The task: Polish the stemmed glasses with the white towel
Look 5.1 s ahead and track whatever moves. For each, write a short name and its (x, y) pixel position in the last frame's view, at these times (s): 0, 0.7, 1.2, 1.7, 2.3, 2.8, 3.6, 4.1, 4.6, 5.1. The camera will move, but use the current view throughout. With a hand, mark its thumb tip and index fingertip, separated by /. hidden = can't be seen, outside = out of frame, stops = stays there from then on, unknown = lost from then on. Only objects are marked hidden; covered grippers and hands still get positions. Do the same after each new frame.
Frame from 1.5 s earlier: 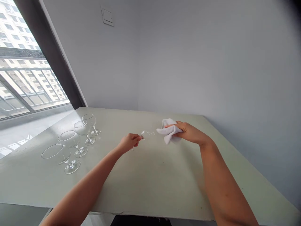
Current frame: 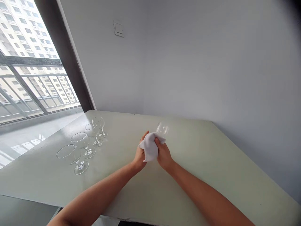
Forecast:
white towel: (150, 146) (149, 154) (153, 162) (147, 145) (156, 141) (147, 156) (160, 158) (160, 158) (157, 154) (166, 147)
clear stemmed glass: (159, 134) (144, 142) (145, 138) (140, 137) (141, 135) (139, 131) (188, 124) (207, 127) stops
left hand: (151, 142)/(149, 133) (147, 138)/(145, 135) (146, 139)/(148, 134) (143, 133)/(140, 131) (147, 139)/(139, 132) (141, 132)/(140, 128) (162, 163)/(161, 145) (162, 159)/(163, 146) (156, 148)/(160, 146) (159, 154)/(162, 147)
right hand: (157, 137)/(151, 138) (148, 150)/(148, 149) (153, 151)/(149, 151) (148, 150)/(145, 143) (151, 142)/(149, 145) (151, 170)/(149, 162) (182, 127)/(181, 127) (201, 127)/(202, 127) (189, 133)/(186, 140) (170, 144)/(170, 144)

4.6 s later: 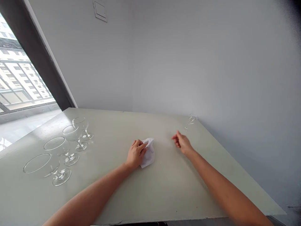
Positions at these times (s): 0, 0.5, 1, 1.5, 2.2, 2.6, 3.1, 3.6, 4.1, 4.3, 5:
white towel: (148, 153) (156, 145) (160, 150) (161, 151) (171, 142) (179, 130) (149, 149) (151, 151) (154, 151) (156, 160) (159, 156)
clear stemmed glass: (83, 128) (83, 128) (83, 128) (82, 130) (131, 127) (145, 134) (143, 140) (147, 146) (151, 145) (151, 152) (153, 149)
left hand: (146, 148)/(150, 145) (150, 154)/(152, 147) unknown
right hand: (177, 130)/(175, 137) (160, 142)/(160, 142) (164, 142)/(163, 141) (167, 139)/(163, 141) (180, 134)/(175, 135) (181, 126)/(176, 128) (151, 143)/(145, 142) (153, 160)/(147, 151) (156, 151)/(153, 149) (158, 160)/(155, 157) (160, 155)/(157, 151)

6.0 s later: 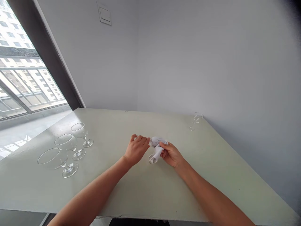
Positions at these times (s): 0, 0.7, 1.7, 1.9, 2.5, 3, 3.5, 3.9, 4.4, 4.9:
white towel: (157, 148) (155, 149) (151, 144) (155, 141) (157, 143) (156, 149) (151, 162) (157, 142) (145, 153) (150, 149)
clear stemmed glass: (150, 142) (150, 143) (150, 145) (153, 144) (156, 143) (158, 139) (148, 141) (147, 140) (140, 137) (137, 131)
left hand: (148, 145)/(151, 140) (147, 145)/(147, 142) (142, 150)/(142, 153) (149, 151)/(146, 153) (150, 145)/(151, 141) (152, 151)/(155, 139) (151, 142)/(152, 137) (152, 142)/(146, 135) (144, 133)/(147, 138) (145, 135)/(136, 122)
right hand: (160, 142)/(159, 143) (159, 144)/(155, 144) (153, 155)/(147, 150) (158, 145)/(153, 144) (163, 139)/(158, 137) (155, 146)/(151, 144) (155, 147)/(152, 153) (153, 148)/(154, 151) (152, 158)/(149, 159) (154, 135)/(147, 133)

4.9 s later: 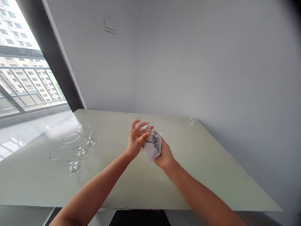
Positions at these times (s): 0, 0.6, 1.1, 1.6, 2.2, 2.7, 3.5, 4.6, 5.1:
white towel: (152, 146) (141, 168) (141, 164) (141, 166) (143, 157) (142, 160) (142, 158) (153, 137) (148, 162)
clear stemmed glass: (143, 129) (150, 124) (183, 122) stops
left hand: (149, 132)/(141, 122) (154, 131)/(147, 119) (135, 148)/(134, 142) (131, 150)/(134, 142) (130, 143)/(131, 143) (130, 144)/(130, 140) (129, 145)/(132, 147) (133, 129)/(136, 128) (134, 134)/(135, 135)
right hand: (156, 133)/(149, 132) (150, 132)/(149, 133) (180, 125)/(179, 125) unknown

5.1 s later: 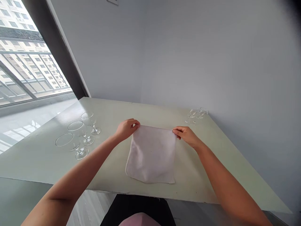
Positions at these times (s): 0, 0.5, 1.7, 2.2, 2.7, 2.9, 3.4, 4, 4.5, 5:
white towel: (152, 154) (151, 158) (162, 136) (165, 136) (158, 133) (144, 133) (151, 139) (164, 143) (164, 144) (160, 147)
clear stemmed glass: (91, 123) (91, 123) hidden (135, 117) (142, 122) (141, 124) (148, 128) (157, 138) (156, 141) (158, 138)
left hand: (138, 125)/(139, 127) (133, 161)/(135, 163) unknown
right hand: (174, 130)/(172, 132) (171, 168)/(169, 170) (160, 129)/(161, 132) (167, 124)/(165, 125) (159, 122)/(157, 122) (144, 130)/(142, 125) (151, 130)/(151, 132) (164, 141)/(162, 143) (165, 148)/(165, 149) (161, 147)/(159, 149)

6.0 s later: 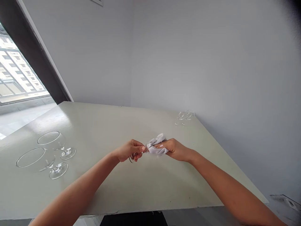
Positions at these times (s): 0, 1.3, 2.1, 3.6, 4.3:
white towel: (157, 144) (136, 125) (132, 143) (131, 167) (131, 167)
clear stemmed glass: (150, 148) (134, 124) (127, 133) (120, 126) (171, 119)
left hand: (146, 148)/(143, 155) (131, 132)/(129, 122) (131, 130)/(129, 126) (127, 127)/(117, 120) (141, 143)/(139, 134)
right hand: (161, 151)/(153, 153) (137, 129)/(134, 125) (133, 137)/(132, 140) (139, 141)/(137, 139) (168, 121)/(168, 120)

